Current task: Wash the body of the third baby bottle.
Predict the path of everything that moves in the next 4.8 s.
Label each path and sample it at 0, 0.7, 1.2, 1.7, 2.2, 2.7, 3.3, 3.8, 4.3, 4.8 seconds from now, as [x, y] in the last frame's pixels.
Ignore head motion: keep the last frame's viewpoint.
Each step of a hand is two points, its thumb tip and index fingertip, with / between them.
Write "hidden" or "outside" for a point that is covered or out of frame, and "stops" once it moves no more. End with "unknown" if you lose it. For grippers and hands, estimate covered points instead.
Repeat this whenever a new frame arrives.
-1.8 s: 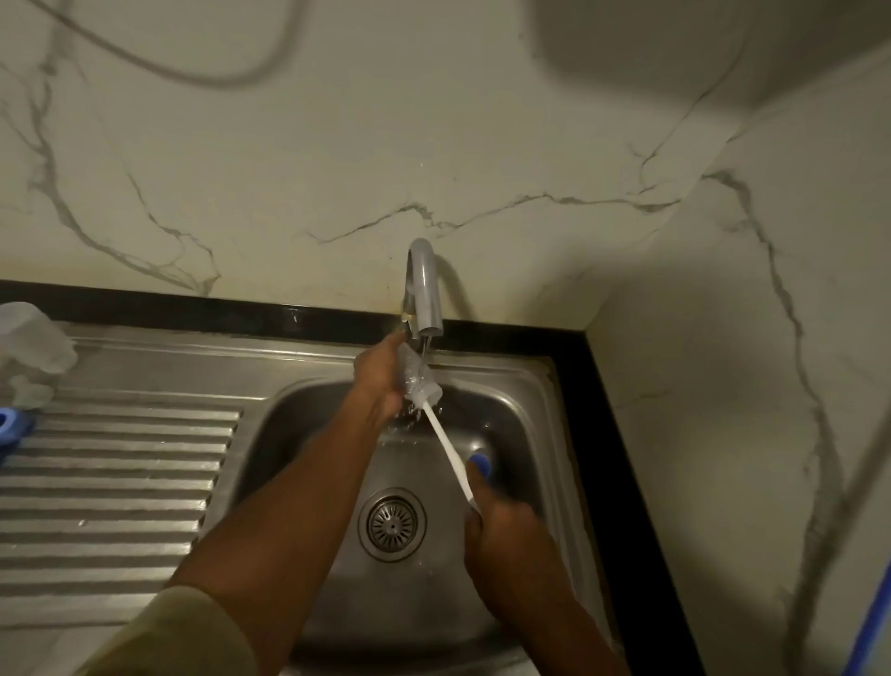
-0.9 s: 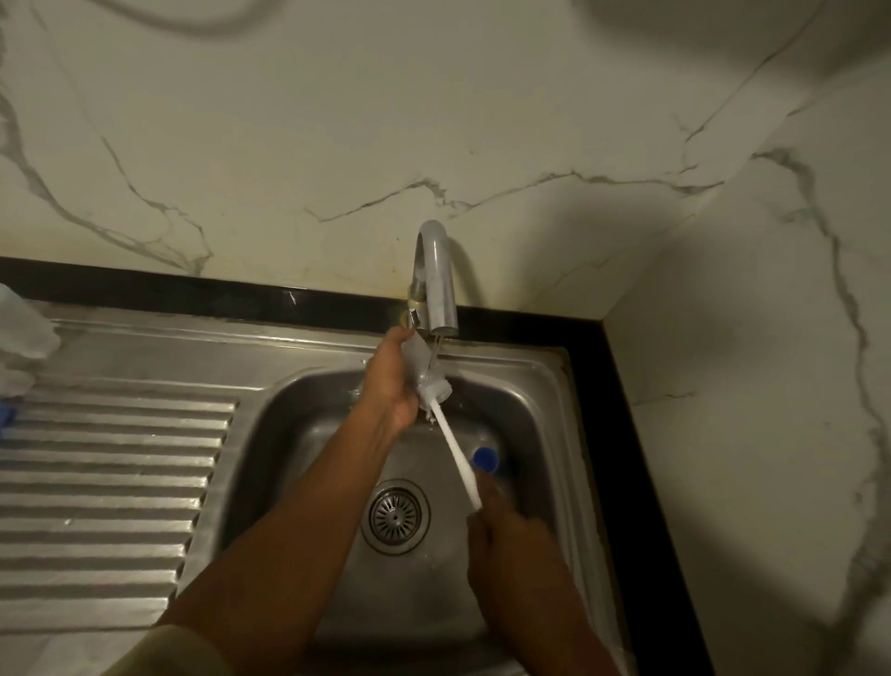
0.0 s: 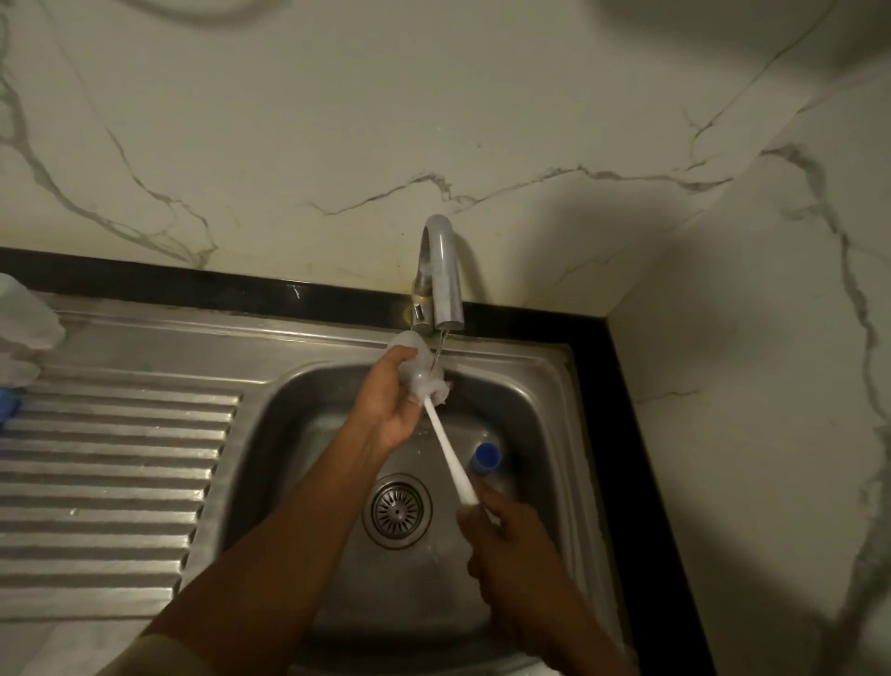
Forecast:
clear baby bottle body: [419, 367] [411, 371] [422, 365] [397, 369] [406, 362] [404, 360] [419, 362] [414, 368] [413, 363] [413, 382]
white and grey bottle brush: [461, 481] [464, 476] [464, 474] [449, 480] [452, 496] [478, 509] [482, 517] [491, 517] [491, 523] [515, 525]
left hand: [419, 347]/[424, 350] [433, 348]/[433, 357] [429, 350]/[432, 349] [410, 347]/[423, 349] [411, 342]/[418, 344] [430, 352]/[428, 353] [430, 357]/[434, 362] [419, 346]/[430, 345] [427, 351]/[427, 352] [425, 427]/[413, 354]
right hand: [469, 502]/[457, 480] [465, 495]/[469, 454] [471, 486]/[465, 454] [450, 498]/[451, 527] [450, 516]/[444, 548] [488, 538]/[486, 502] [488, 540]/[481, 502] [499, 537]/[473, 532] [499, 555]/[489, 525] [534, 550]/[505, 556]

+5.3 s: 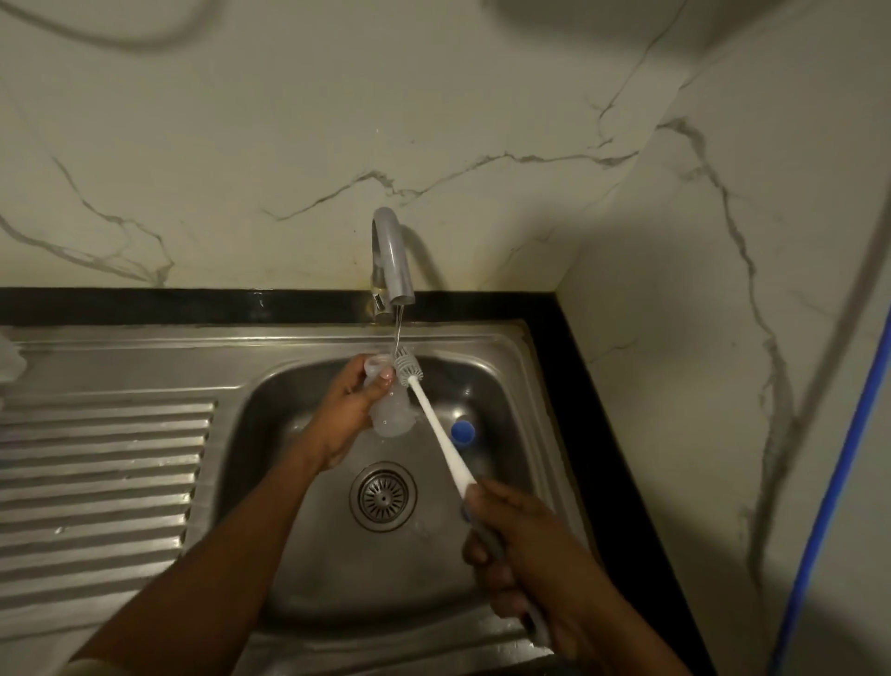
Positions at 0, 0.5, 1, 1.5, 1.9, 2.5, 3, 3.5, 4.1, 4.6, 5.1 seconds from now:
clear baby bottle body: [390, 400] [385, 387] [378, 384] [403, 395] [385, 384] [388, 386] [388, 383] [399, 388] [396, 392] [385, 379] [390, 375]
white and grey bottle brush: [459, 471] [430, 437] [416, 447] [434, 428] [422, 438] [413, 429] [389, 443] [417, 428] [425, 420] [418, 435] [546, 435]
left hand: [392, 375]/[397, 366] [380, 354]/[391, 353] [359, 325]/[376, 348] [381, 355]/[407, 360] [378, 331]/[379, 350] [401, 330]/[393, 338] [364, 332]/[386, 338] [402, 331]/[404, 350] [403, 336]/[408, 359] [405, 325]/[393, 339] [381, 320]/[395, 341]
right hand: [464, 488]/[446, 500] [433, 455]/[417, 467] [418, 461]/[395, 471] [431, 446]/[410, 452] [424, 453]/[403, 468] [405, 444]/[384, 453] [384, 462]/[360, 463] [410, 446]/[390, 454] [420, 438]/[405, 446] [417, 451]/[392, 458] [554, 468]/[543, 465]

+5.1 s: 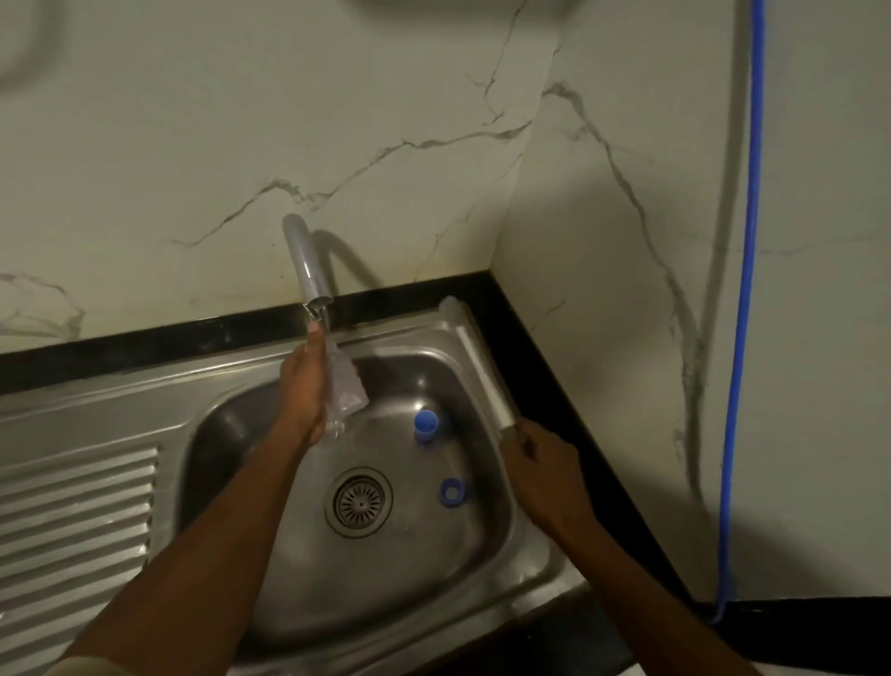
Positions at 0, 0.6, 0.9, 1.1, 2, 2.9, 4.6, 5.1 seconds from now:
clear baby bottle body: [340, 379] [357, 399] [369, 388] [368, 377] [337, 370] [344, 380] hidden [190, 509]
white and grey bottle brush: [498, 404] [575, 420] [566, 414] stops
left hand: [319, 327]/[340, 345] [360, 360]/[358, 363] [366, 346]/[359, 356] [350, 333]/[363, 350] [313, 364]/[351, 368] [314, 400]/[316, 395] unknown
right hand: [509, 433]/[500, 433] [588, 459]/[596, 421] [511, 443]/[508, 414] [374, 406]/[393, 375] [332, 363]/[355, 374] [328, 417]/[340, 387] unknown

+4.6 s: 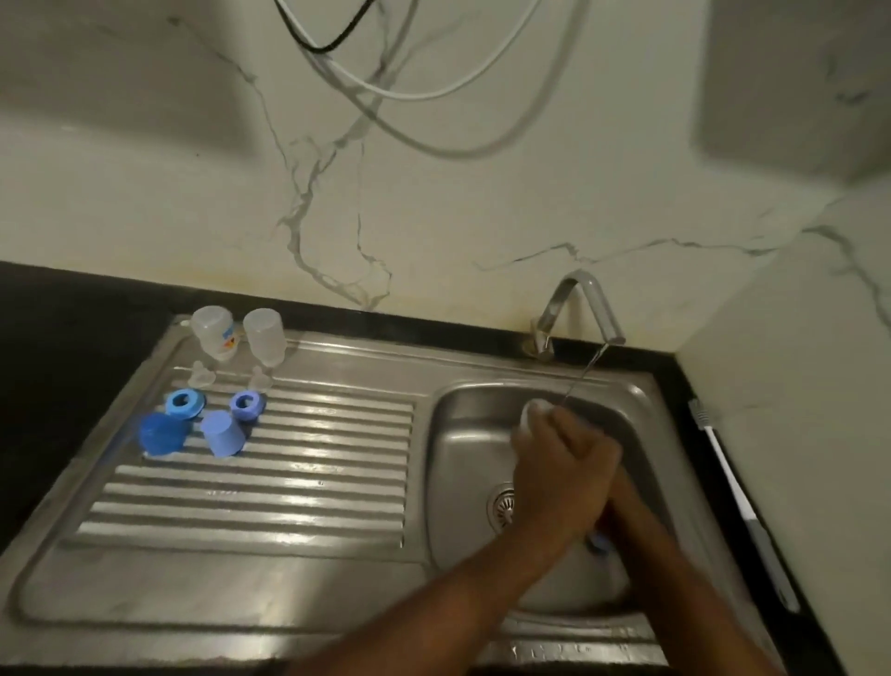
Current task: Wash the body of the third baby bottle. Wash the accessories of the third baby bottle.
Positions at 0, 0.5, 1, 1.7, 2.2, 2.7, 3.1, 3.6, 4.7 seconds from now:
clear baby bottle body: hidden [480, 455] [330, 320] [325, 347] stops

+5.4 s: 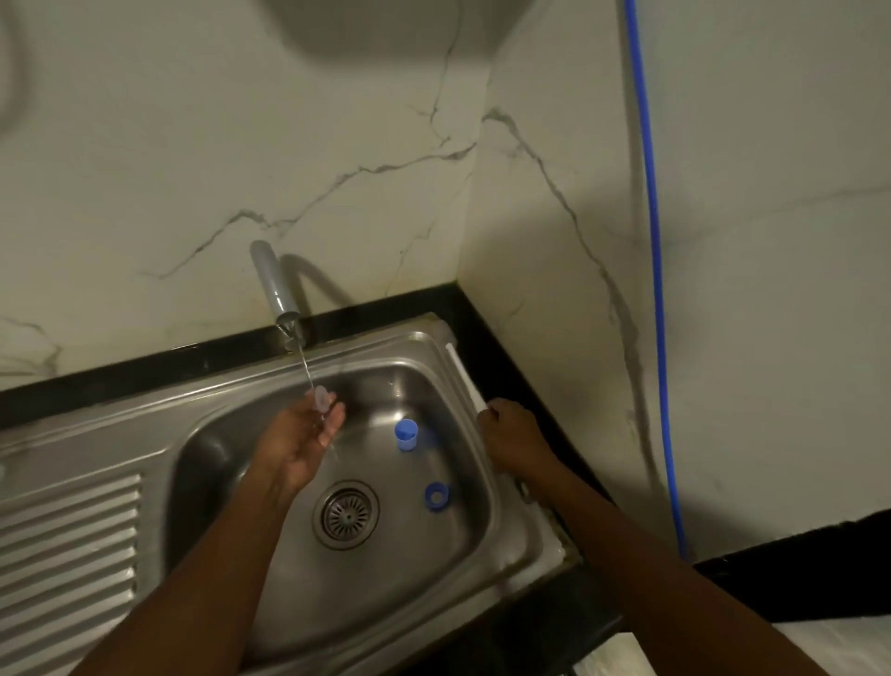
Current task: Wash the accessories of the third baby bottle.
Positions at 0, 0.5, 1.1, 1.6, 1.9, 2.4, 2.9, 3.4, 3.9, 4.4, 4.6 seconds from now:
white and grey bottle brush: [479, 401] [437, 426] [367, 469] [364, 455] [370, 463] [384, 457] [377, 476] [346, 459] [323, 467] [348, 466] [337, 482]
clear bottle nipple: [322, 400] [289, 402] [297, 389] [302, 378] [302, 388] [299, 382] [300, 375] [302, 374] [295, 358] [315, 390] [298, 379]
left hand: [318, 398]/[327, 395] [286, 387]/[309, 378] [297, 367]/[320, 363] [297, 360]/[319, 358] [308, 363]/[314, 362] [296, 362]/[307, 359] [285, 360]/[299, 358] [298, 370]/[308, 367] [294, 362]/[300, 358] [318, 385]/[330, 378] [296, 366]/[303, 367]

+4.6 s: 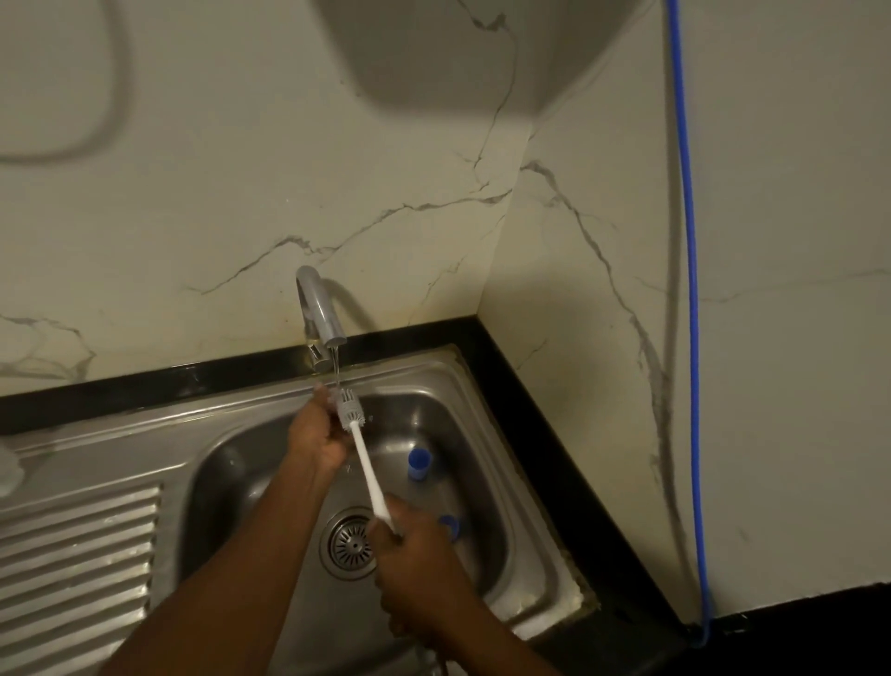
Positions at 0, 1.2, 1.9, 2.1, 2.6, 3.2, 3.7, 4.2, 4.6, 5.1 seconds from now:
white and grey bottle brush: [380, 506] [390, 481] [397, 449] [381, 473] [390, 474] [554, 450] [547, 443] [555, 451] stops
clear bottle nipple: [334, 400] [333, 399] [336, 395] [340, 396] [338, 407] [339, 396] [347, 406] [347, 414] [394, 403] [317, 506]
left hand: [334, 387]/[339, 388] [336, 405]/[331, 400] [333, 398]/[306, 380] [345, 398]/[336, 385] [337, 402]/[340, 393] [347, 396]/[341, 382] [354, 408]/[352, 400] [354, 428]/[353, 433] [406, 404]/[389, 386] [311, 503]/[318, 512]
right hand: [375, 515]/[362, 504] [381, 488]/[373, 456] [400, 462]/[387, 474] [379, 485]/[371, 494] [391, 485]/[380, 502] [570, 508]/[574, 481] [558, 487]/[556, 448] [530, 477]/[529, 439] [452, 488]/[447, 445] [304, 553]/[303, 498]

